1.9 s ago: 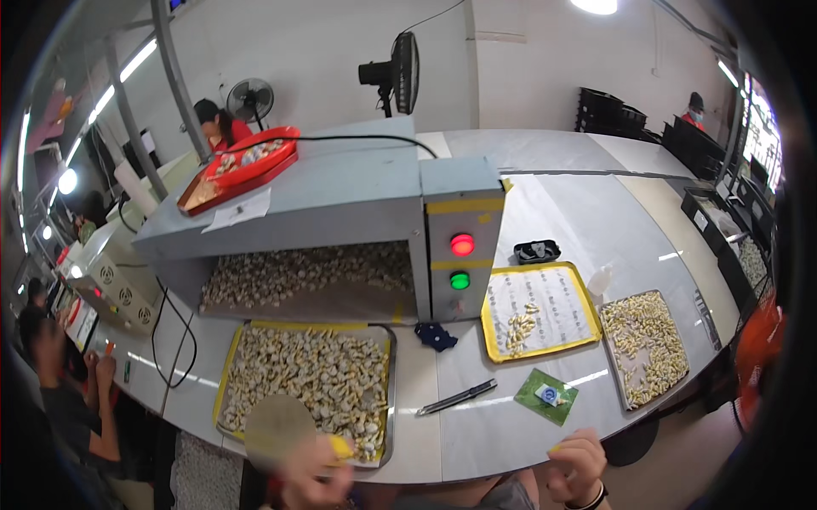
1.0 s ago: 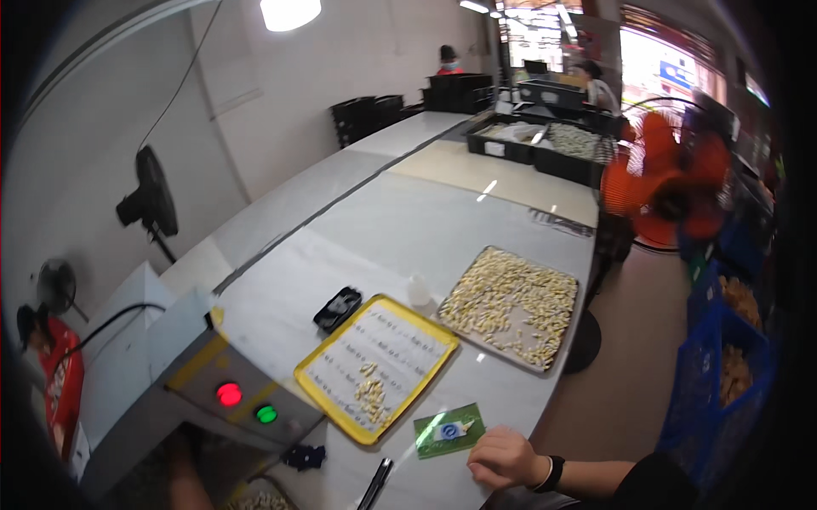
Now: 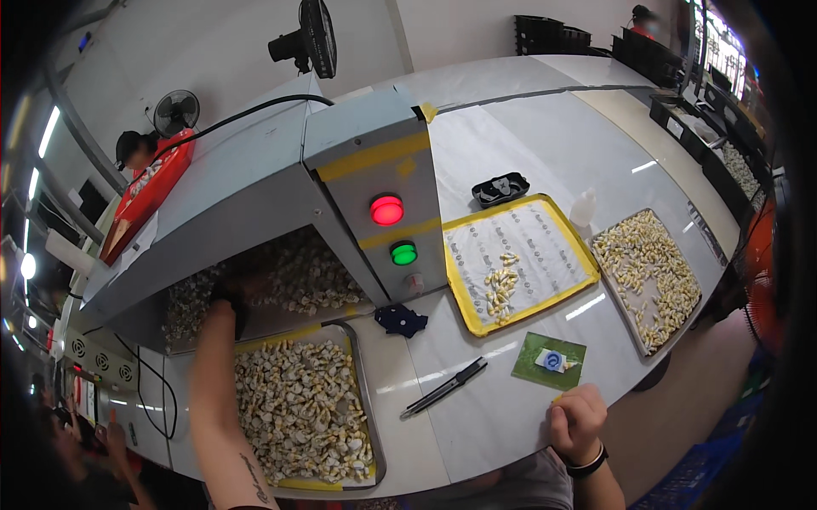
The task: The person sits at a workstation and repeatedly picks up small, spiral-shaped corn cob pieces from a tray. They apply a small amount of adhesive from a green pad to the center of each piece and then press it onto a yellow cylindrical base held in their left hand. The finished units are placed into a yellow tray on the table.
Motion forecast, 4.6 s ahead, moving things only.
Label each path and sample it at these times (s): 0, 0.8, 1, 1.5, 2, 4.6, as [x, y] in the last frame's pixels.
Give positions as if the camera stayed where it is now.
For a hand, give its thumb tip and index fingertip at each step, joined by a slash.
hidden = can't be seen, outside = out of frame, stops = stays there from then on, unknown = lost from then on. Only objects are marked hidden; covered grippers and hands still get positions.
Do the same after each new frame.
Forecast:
white and yellow figurine torso: hidden hidden hidden hidden outside [518, 487]
right hand: [557, 408]/[558, 410] [569, 439]/[570, 437] [604, 433]/[608, 430] [559, 294]/[554, 281] [512, 245]/[507, 240] [535, 470]/[523, 467]

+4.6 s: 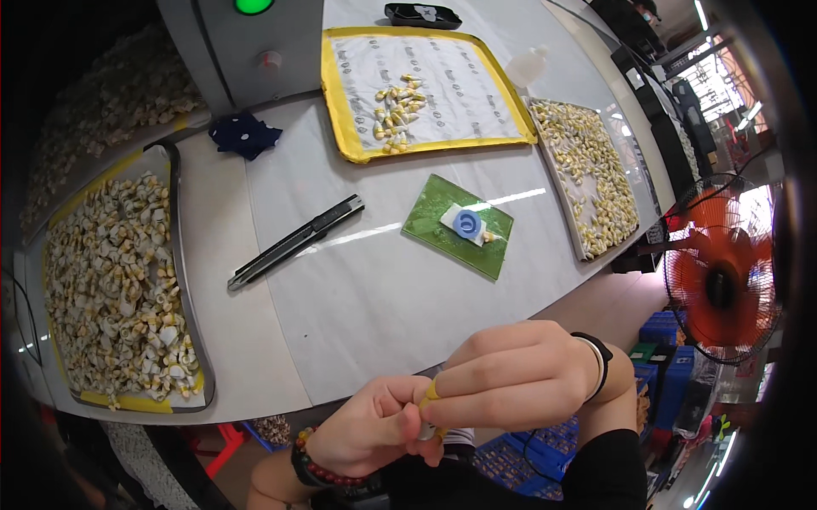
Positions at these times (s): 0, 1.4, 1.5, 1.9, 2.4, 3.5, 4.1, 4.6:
white and yellow figurine torso: [426, 431] [396, 429] [397, 433] [385, 447] [404, 449] [414, 466] [416, 478] [385, 420]
small white and yellow figurine arm: hidden hidden hidden [404, 457] [430, 453] [431, 469] [438, 487] hidden
small white and yellow figurine arm: hidden [518, 238] [494, 233] [478, 306] [435, 434] hidden [428, 467] [397, 426]
left hand: [401, 411]/[440, 418] [367, 437]/[411, 415] [380, 457]/[411, 419] [408, 475]/[398, 428] [438, 462]/[411, 426] [443, 466]/[400, 437] [433, 476]/[420, 450] [367, 447]/[409, 397]
right hand: [460, 411]/[437, 403] [537, 236]/[532, 224] [515, 237]/[511, 225] [483, 234]/[485, 228] [450, 421]/[460, 418] [426, 446]/[449, 444] [461, 461]/[450, 458] [453, 444]/[471, 428]

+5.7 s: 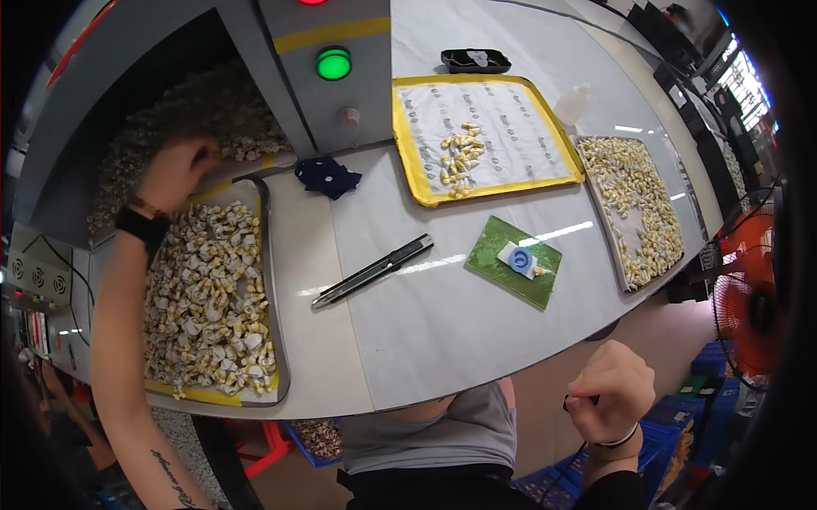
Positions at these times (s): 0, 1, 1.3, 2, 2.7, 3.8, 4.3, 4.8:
white and yellow figurine torso: hidden [398, 450] [411, 433] [417, 419] [455, 434] [417, 419] [420, 429] [419, 434]
small white and yellow figurine arm: hidden hidden [542, 274] hidden hidden [419, 410] [426, 427] [430, 442]
small white and yellow figurine arm: hidden hidden hidden hidden hidden hidden [538, 265] [513, 334]
left hand: [209, 159]/[207, 147] [378, 459]/[421, 445] [392, 448]/[426, 424] [388, 419]/[434, 410] [439, 422]/[458, 429] [391, 416]/[432, 407] [395, 433]/[429, 416] [414, 453]/[429, 418]
right hand: [564, 389]/[572, 388] [512, 178]/[506, 173] [548, 277]/[548, 272] [546, 271]/[536, 264] [472, 418]/[460, 410] [628, 222]/[633, 216] [556, 266]/[553, 259] [531, 269]/[533, 261]

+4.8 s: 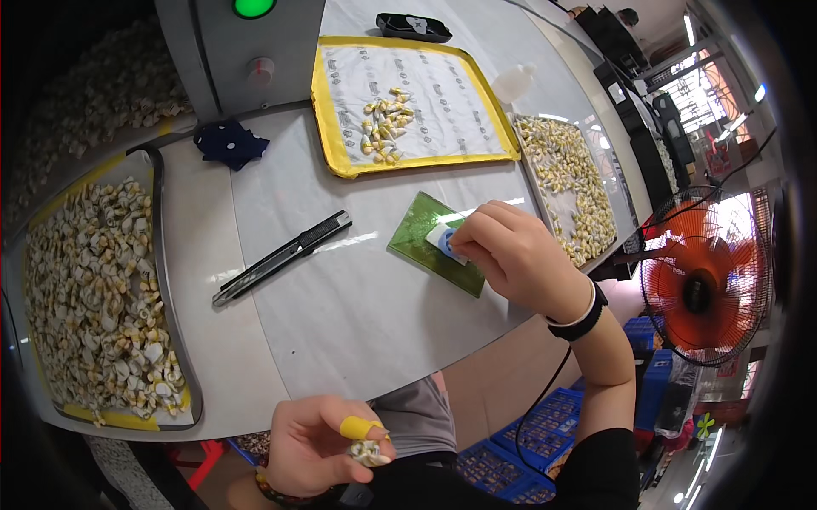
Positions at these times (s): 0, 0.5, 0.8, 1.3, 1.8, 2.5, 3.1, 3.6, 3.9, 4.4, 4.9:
white and yellow figurine torso: [364, 451] [398, 455] [403, 458] [408, 463] [412, 473] [391, 475] hidden hidden hidden hidden hidden
small white and yellow figurine arm: [379, 459] [423, 462] [427, 464] [427, 467] [431, 484] [405, 486] hidden hidden hidden hidden hidden
small white and yellow figurine arm: [455, 328] [422, 434] [415, 446] [414, 451] [425, 468] [408, 466] hidden hidden hidden hidden hidden
left hand: [365, 474]/[371, 432] [413, 467]/[402, 431] [414, 472]/[405, 441] [408, 464]/[402, 451] [411, 470]/[406, 454] [394, 469]/[399, 447] [29, 280]/[20, 238] unknown
right hand: [464, 252]/[467, 243] [440, 425]/[442, 419] [428, 444]/[433, 438] [422, 447]/[438, 444] [451, 455]/[446, 458] [456, 452]/[440, 456] outside outside outside outside [486, 253]/[464, 233]

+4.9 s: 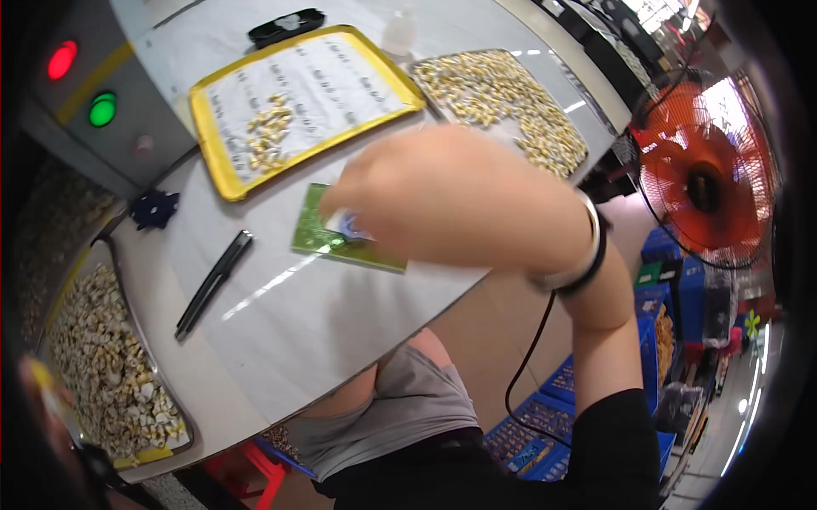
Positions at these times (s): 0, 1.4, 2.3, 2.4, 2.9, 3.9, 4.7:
white and yellow figurine torso: hidden [253, 421] [257, 423] [276, 422] [324, 429] [362, 444] [365, 455]
small white and yellow figurine arm: hidden hidden hidden [329, 254] [340, 323] [369, 452] [373, 463]
left hand: [64, 417]/[51, 376] [228, 434]/[254, 431] [221, 419]/[282, 404] [235, 416]/[303, 408] [279, 414]/[356, 414] [365, 477]/[365, 421] [380, 474]/[366, 440]
right hand: [386, 222]/[350, 210] [385, 211]/[370, 205] [384, 230]/[362, 219] [365, 257]/[340, 242] [337, 429]/[309, 411] [395, 435]/[382, 452] [395, 445]/[386, 461]

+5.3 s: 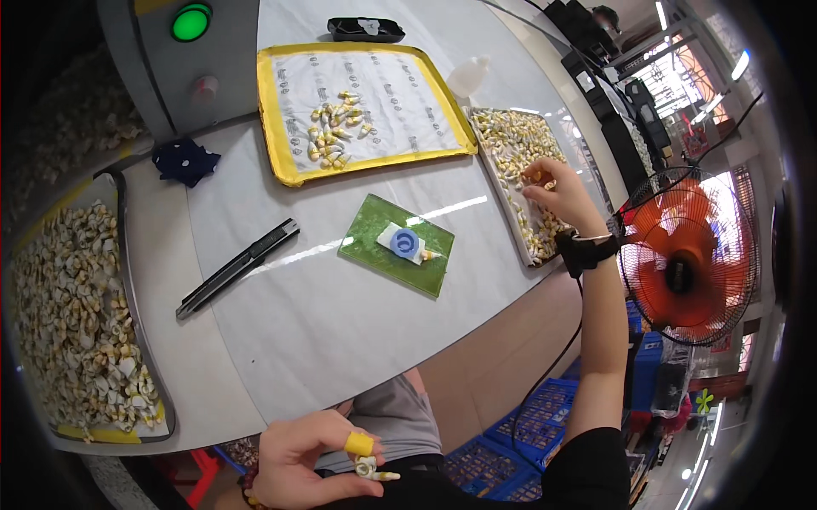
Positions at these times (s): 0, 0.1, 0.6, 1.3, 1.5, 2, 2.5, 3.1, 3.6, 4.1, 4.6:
white and yellow figurine torso: [365, 467] [364, 471] [357, 474] [359, 465] [368, 460] [377, 462] [387, 465] [362, 452] [357, 452] [369, 449] [376, 446]
small white and yellow figurine arm: [384, 476] [384, 481] [378, 486] [384, 470] [393, 464] [396, 465] [377, 468] [355, 471] [346, 463] [358, 458] [367, 456]
small white and yellow figurine arm: hidden [521, 186] [425, 255] [388, 439] [389, 442] [387, 451] [382, 460] [376, 471] [367, 469] [381, 465] [388, 462]
left hand: [383, 490]/[376, 445] [381, 492]/[373, 447] [374, 504]/[362, 452] [386, 478]/[353, 456] [392, 475]/[359, 452] [400, 473]/[371, 457] [401, 473]/[386, 445] [373, 464]/[372, 424] [366, 462]/[375, 428] [376, 466]/[383, 429] [382, 462]/[390, 431]
right hand: [524, 191]/[529, 179] [525, 188]/[529, 181] [443, 250]/[445, 242] [416, 414]/[407, 410] [414, 430]/[403, 424] [417, 451]/[407, 442] [409, 452]/[398, 447] [396, 445]/[396, 444] [389, 449]/[377, 451] [405, 469]/[386, 453] [422, 455]/[396, 445]

